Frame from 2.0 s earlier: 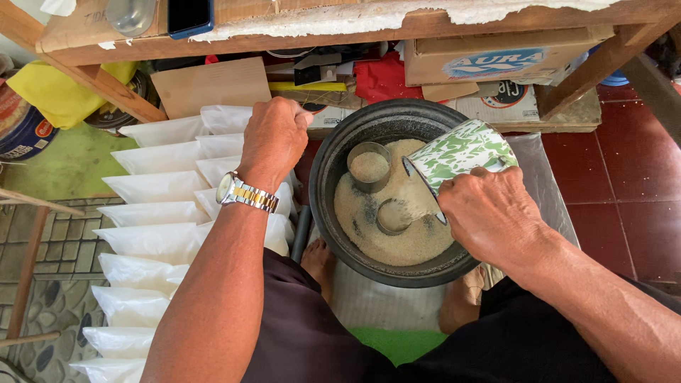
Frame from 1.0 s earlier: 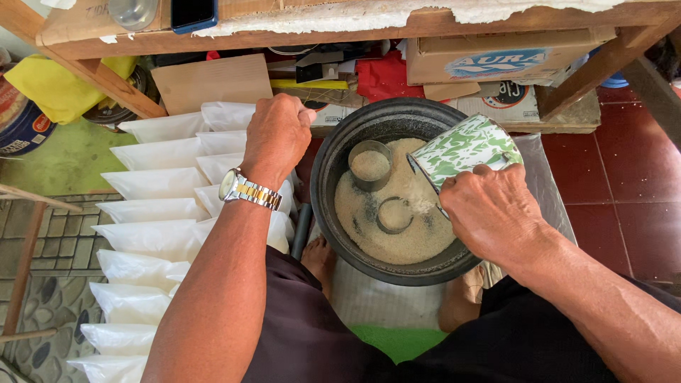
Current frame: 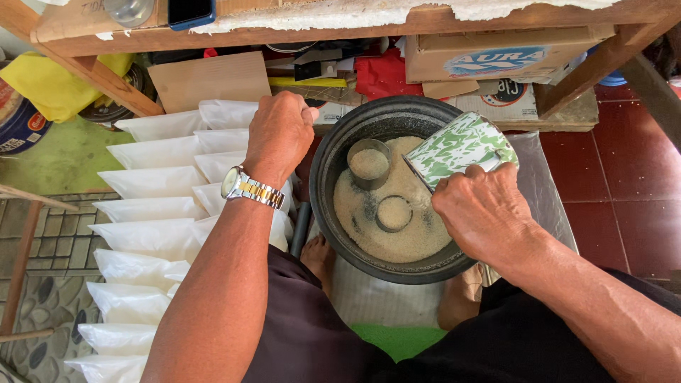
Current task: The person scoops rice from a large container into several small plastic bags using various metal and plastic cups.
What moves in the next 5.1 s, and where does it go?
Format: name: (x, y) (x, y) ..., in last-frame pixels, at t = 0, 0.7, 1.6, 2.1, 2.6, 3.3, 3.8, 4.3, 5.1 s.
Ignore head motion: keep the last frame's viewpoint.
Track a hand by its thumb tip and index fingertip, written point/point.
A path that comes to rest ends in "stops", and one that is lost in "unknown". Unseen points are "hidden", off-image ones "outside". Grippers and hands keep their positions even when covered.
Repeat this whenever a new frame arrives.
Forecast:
green and white enamel mug: (460, 152) (462, 151) (454, 149) (447, 152) (448, 154) (441, 159) (453, 144) (457, 156) (427, 158)
left hand: (312, 112)/(306, 124) (311, 110)/(307, 126) (312, 111)/(308, 123) (314, 111)/(312, 125) (317, 112)/(313, 124) (321, 110)/(316, 124) (326, 112)/(319, 127) (336, 113)/(325, 123) (298, 115)/(294, 133)
right hand: (451, 203)/(458, 206) (451, 201)/(459, 206) (446, 202)/(456, 205) (445, 204)/(451, 209) (447, 206)/(449, 215) (445, 212)/(443, 219) (454, 189)/(454, 204) (469, 168)/(488, 169) (440, 176)/(437, 182)

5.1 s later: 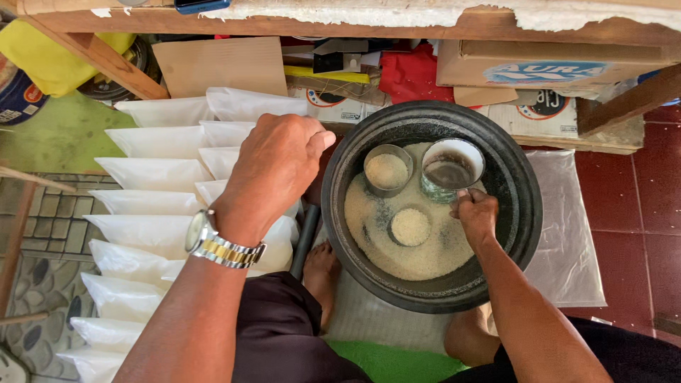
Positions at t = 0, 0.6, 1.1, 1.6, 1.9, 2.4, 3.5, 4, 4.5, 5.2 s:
gray plastic pipe: (305, 242) (305, 242) (305, 242) (293, 241) (280, 241) (437, 216) (433, 217) (438, 217) (382, 183) (362, 304)
left hand: (320, 134)/(313, 153) (295, 266)/(297, 265) (312, 352)/(309, 349) unknown
right hand: (462, 191)/(458, 196) (485, 215)/(479, 209) (484, 214)/(479, 208) (484, 212)/(478, 206) (471, 188)/(463, 196) (442, 226)/(437, 209) (445, 237)/(442, 223) (444, 235)/(442, 216) (386, 212)/(389, 189) (429, 233)/(430, 229)

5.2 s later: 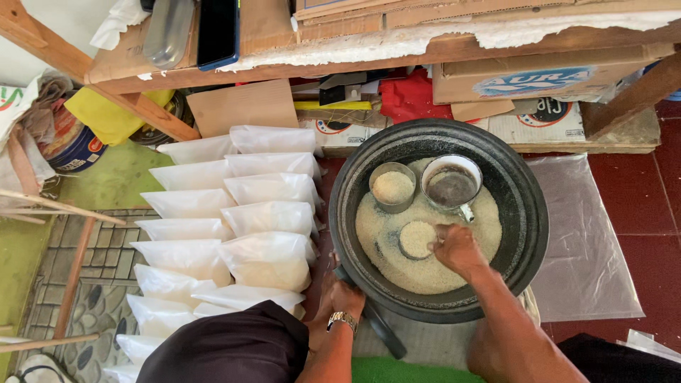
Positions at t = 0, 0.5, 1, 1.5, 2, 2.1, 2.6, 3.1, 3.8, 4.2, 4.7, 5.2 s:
narrow steel measuring cup: (416, 240) (416, 235) (412, 226) (418, 239) (441, 218) (447, 211) (451, 207) (461, 218) (457, 217) (458, 217) (454, 218) (461, 211)
wide metal measuring cup: (393, 187) (393, 187) (393, 187) (393, 187) (389, 185) (389, 184) (396, 220) (405, 230) (398, 234) stops
left hand: (358, 287)/(354, 295) (322, 254)/(322, 259) (381, 213)/(386, 219) (400, 221)/(408, 218) (381, 191)/(380, 205) (381, 191)/(383, 206) (381, 232)/(380, 236) (397, 249)/(401, 252) (316, 165)/(321, 185) (335, 143)/(340, 153) (384, 139)/(377, 148) (322, 121)/(319, 130)
right hand: (433, 243)/(435, 239) (410, 256)/(415, 220) (404, 254)/(419, 206) (435, 237)/(423, 231) (453, 225)/(449, 222) (461, 221)/(455, 219) (467, 217)/(463, 208) (474, 229)/(482, 219) (463, 226)/(493, 211) (456, 221)/(488, 207) (455, 226)/(485, 211) (458, 221)/(491, 207)

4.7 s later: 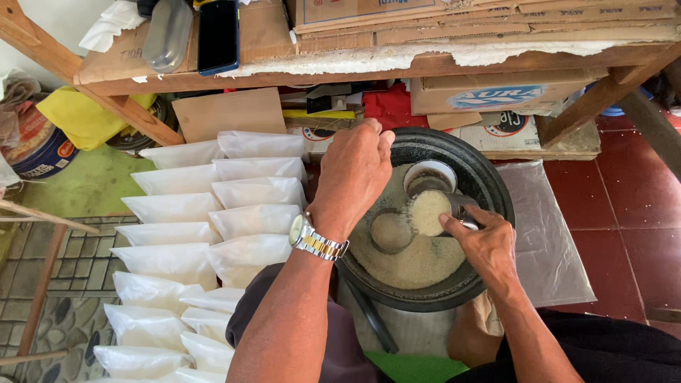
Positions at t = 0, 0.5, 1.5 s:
narrow steel measuring cup: (441, 214) (446, 208) (460, 201)
left hand: (387, 138)/(379, 147) (331, 122)/(325, 132) (305, 129)/(298, 137)
right hand: (442, 221)/(467, 207) (445, 215)/(472, 203) (453, 211)/(477, 198)

